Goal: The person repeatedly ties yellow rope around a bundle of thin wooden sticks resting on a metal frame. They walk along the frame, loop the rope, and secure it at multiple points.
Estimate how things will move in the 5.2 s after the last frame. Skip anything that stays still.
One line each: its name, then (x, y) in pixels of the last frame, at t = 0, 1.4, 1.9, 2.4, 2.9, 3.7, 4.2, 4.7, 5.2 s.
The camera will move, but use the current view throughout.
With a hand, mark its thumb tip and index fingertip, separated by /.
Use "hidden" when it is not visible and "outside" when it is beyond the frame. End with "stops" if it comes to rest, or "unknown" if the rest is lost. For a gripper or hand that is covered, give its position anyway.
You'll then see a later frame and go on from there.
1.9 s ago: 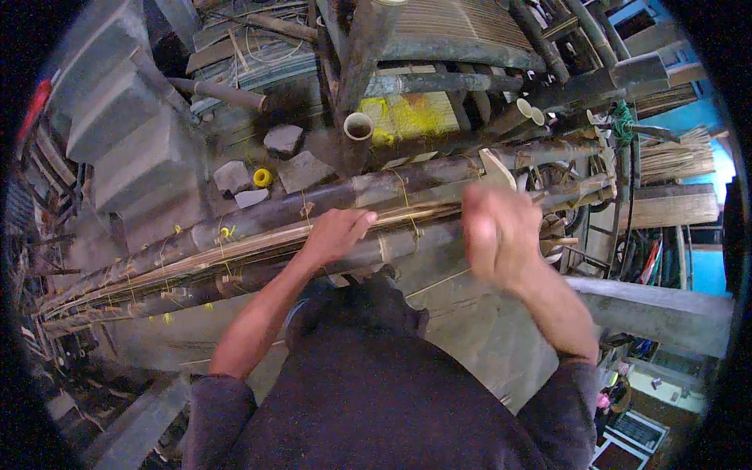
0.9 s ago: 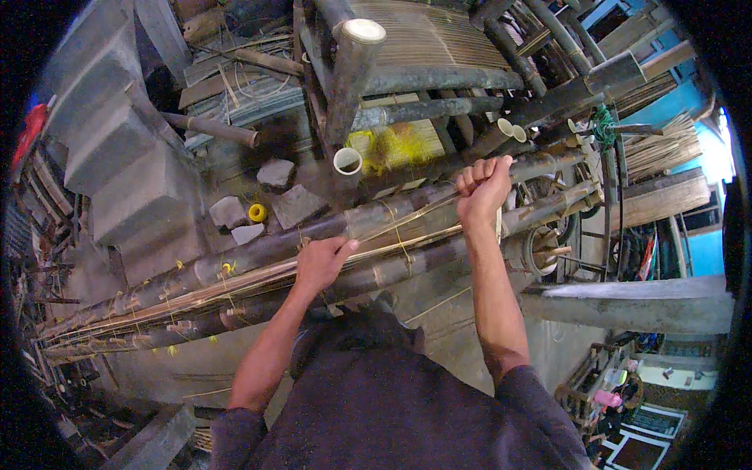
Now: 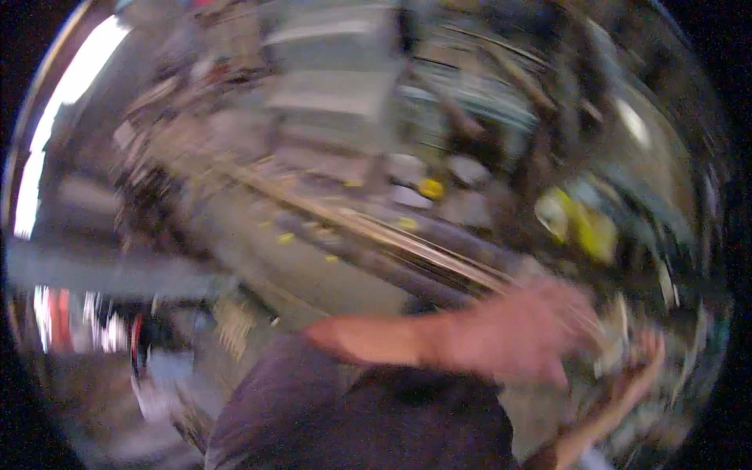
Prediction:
long thin bamboo strip: (452, 256) (476, 277) hidden hidden hidden hidden hidden hidden hidden
yellow twine hank: hidden hidden (574, 254) (448, 139) (519, 233) hidden hidden hidden hidden
yellow twine hank: hidden hidden (458, 343) hidden hidden hidden hidden (556, 347) (556, 347)
yellow twine hank: hidden hidden hidden hidden hidden hidden (671, 365) (593, 268) (628, 268)
left hand: (561, 379)/(591, 340) (535, 308)/(530, 305) (564, 271)/(561, 279) (477, 143)/(482, 143) (501, 196)/(496, 185) (593, 316)/(591, 311) (586, 330)/(586, 319) (584, 331)/(580, 328) (621, 270)/(613, 278)
right hand: (662, 341)/(653, 331) (554, 217)/(558, 213) (458, 348)/(460, 346) (555, 314)/(555, 305) (539, 369)/(542, 366) (546, 374)/(541, 371) (667, 332)/(666, 316) (595, 246)/(596, 254) (524, 367)/(526, 369)

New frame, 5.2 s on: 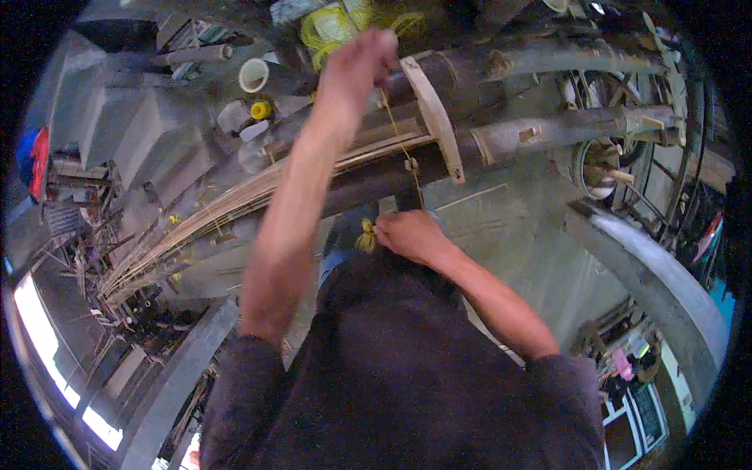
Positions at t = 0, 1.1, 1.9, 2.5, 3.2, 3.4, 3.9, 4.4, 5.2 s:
yellow twine hank: hidden (227, 288) hidden hidden (208, 156) hidden hidden hidden hidden
yellow twine hank: hidden hidden hidden (218, 171) (265, 220) (279, 233) hidden hidden hidden
yellow twine hank: hidden hidden hidden hidden hidden hidden (159, 306) (131, 169) (148, 184)
left hand: (386, 40)/(397, 55) (218, 215)/(221, 205) (225, 214)/(226, 209) (230, 215)/(233, 212) (182, 134)/(193, 126) (150, 202)/(158, 192) (183, 247)/(183, 237) (192, 230)/(193, 226) (137, 200)/(143, 191)
right hand: (381, 233)/(390, 232) (228, 263)/(225, 262) (204, 186)/(216, 185) (188, 204)/(196, 206) (297, 196)/(295, 192) (320, 247)/(329, 249) (160, 294)/(155, 285) (158, 213)/(170, 210) (192, 286)/(196, 272)

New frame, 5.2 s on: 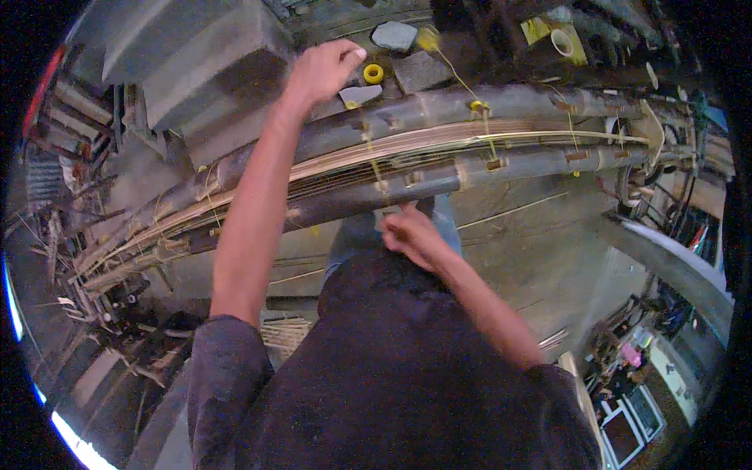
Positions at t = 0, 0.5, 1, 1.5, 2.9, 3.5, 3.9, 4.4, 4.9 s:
yellow twine hank: hidden (305, 102) (281, 103) hidden hidden hidden hidden hidden hidden
yellow twine hank: hidden hidden hidden hidden hidden (203, 273) (175, 160) (157, 157) (193, 173)
yellow twine hank: hidden hidden hidden hidden hidden hidden hidden (224, 288) (241, 262)
left hand: (365, 52)/(357, 51) (372, 158)/(366, 160) (367, 105)/(378, 114) (255, 104)/(257, 99) (263, 113)/(263, 110) (210, 203)/(212, 192) (234, 204)/(233, 203) (201, 150)/(218, 152) (147, 176)/(156, 166)
right hand: (381, 238)/(380, 219) (323, 73)/(339, 69) (335, 254)/(344, 251) (314, 264)/(311, 249) (313, 194)/(302, 183) (208, 265)/(208, 255) (209, 133)/(220, 133) (236, 275)/(243, 272) (193, 279)/(200, 263)

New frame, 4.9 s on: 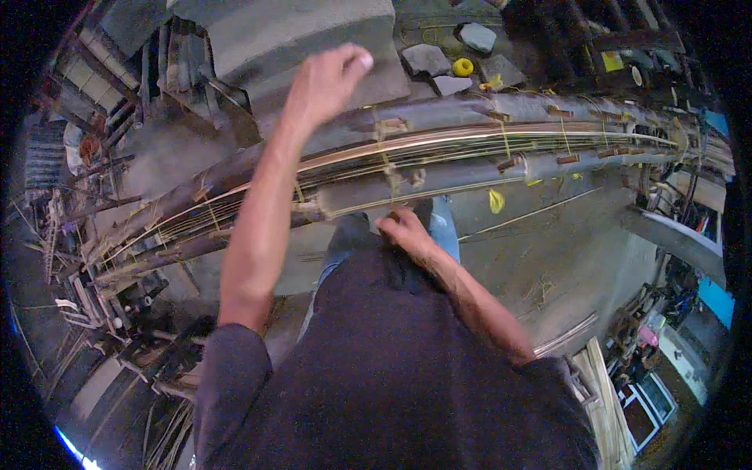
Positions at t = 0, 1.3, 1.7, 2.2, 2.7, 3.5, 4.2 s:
yellow twine hank: hidden (391, 57) (299, 116) hidden hidden hidden hidden
yellow twine hank: hidden (295, 223) (360, 222) hidden hidden hidden hidden
yellow twine hank: hidden hidden hidden (235, 231) (316, 106) hidden hidden
yellow twine hank: hidden hidden hidden hidden (175, 68) (307, 252) hidden
left hand: (370, 65)/(364, 64) (343, 80)/(340, 88) (273, 181)/(268, 164) (293, 173)/(293, 166) (290, 176)/(290, 176) (186, 154)/(195, 146) (219, 203)/(220, 200)
right hand: (387, 235)/(385, 217) (408, 157)/(409, 143) (383, 293)/(383, 281) (217, 217)/(215, 204) (280, 240)/(288, 239) (237, 268)/(242, 268) (193, 225)/(206, 230)

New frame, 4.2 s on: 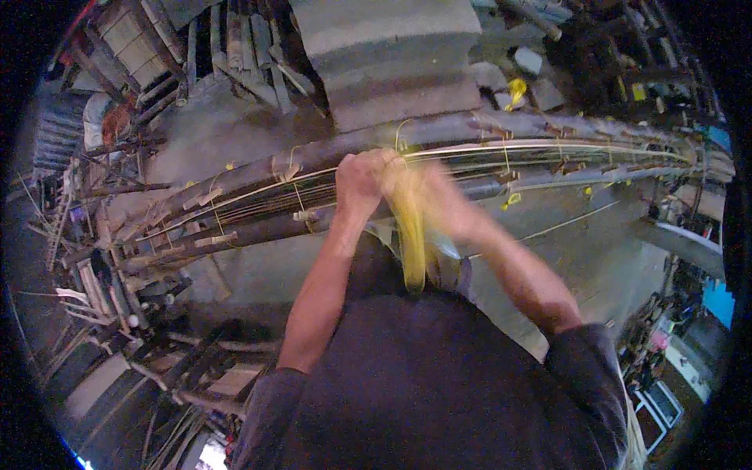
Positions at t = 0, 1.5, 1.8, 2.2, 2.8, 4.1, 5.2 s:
yellow twine hank: hidden hidden (175, 185) (214, 136) (263, 91) hidden hidden
yellow twine hank: hidden hidden hidden hidden hidden (205, 133) (242, 247)
yellow twine hank: hidden hidden hidden hidden hidden (204, 168) (140, 108)
left hand: (399, 160)/(392, 158) (282, 144)/(283, 131) (298, 177)/(301, 168) (303, 178)/(299, 173) (286, 108)/(290, 117) (234, 201)/(233, 197) (163, 99)/(170, 89)
right hand: (377, 174)/(382, 186) (314, 250)/(322, 241) (203, 207)/(201, 192) (272, 171)/(279, 180) (344, 217)/(328, 199) (198, 155)/(212, 159) (300, 173)/(303, 166)

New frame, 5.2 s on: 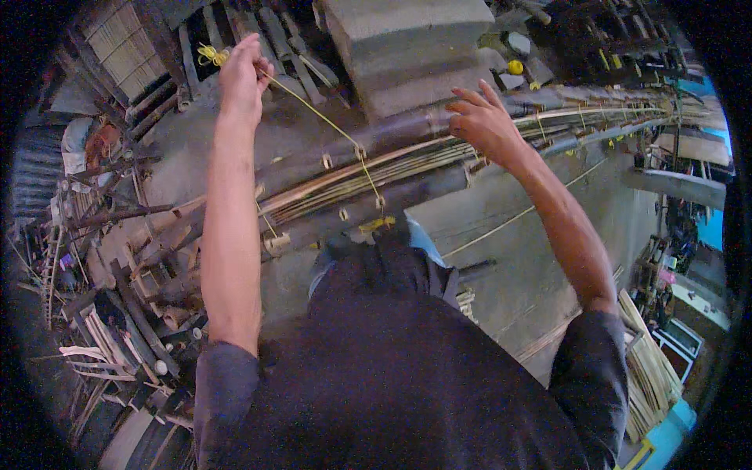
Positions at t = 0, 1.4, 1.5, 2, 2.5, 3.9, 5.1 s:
yellow twine hank: hidden (199, 114) (246, 273) hidden hidden hidden hidden
yellow twine hank: hidden (219, 181) (230, 170) (283, 120) hidden hidden hidden
yellow twine hank: hidden hidden hidden hidden (277, 338) (216, 93) hidden
left hand: (254, 45)/(258, 38) (272, 210)/(270, 212) (266, 214)/(266, 213) (267, 126)/(262, 132) (240, 234)/(240, 220) (196, 99)/(203, 106) (527, 182)/(539, 163)
right hand: (455, 128)/(455, 123) (237, 174)/(250, 172) (255, 258)/(259, 252) (281, 289)/(273, 279) (213, 280)/(218, 273) (242, 355)/(235, 344) (455, 223)/(455, 228)

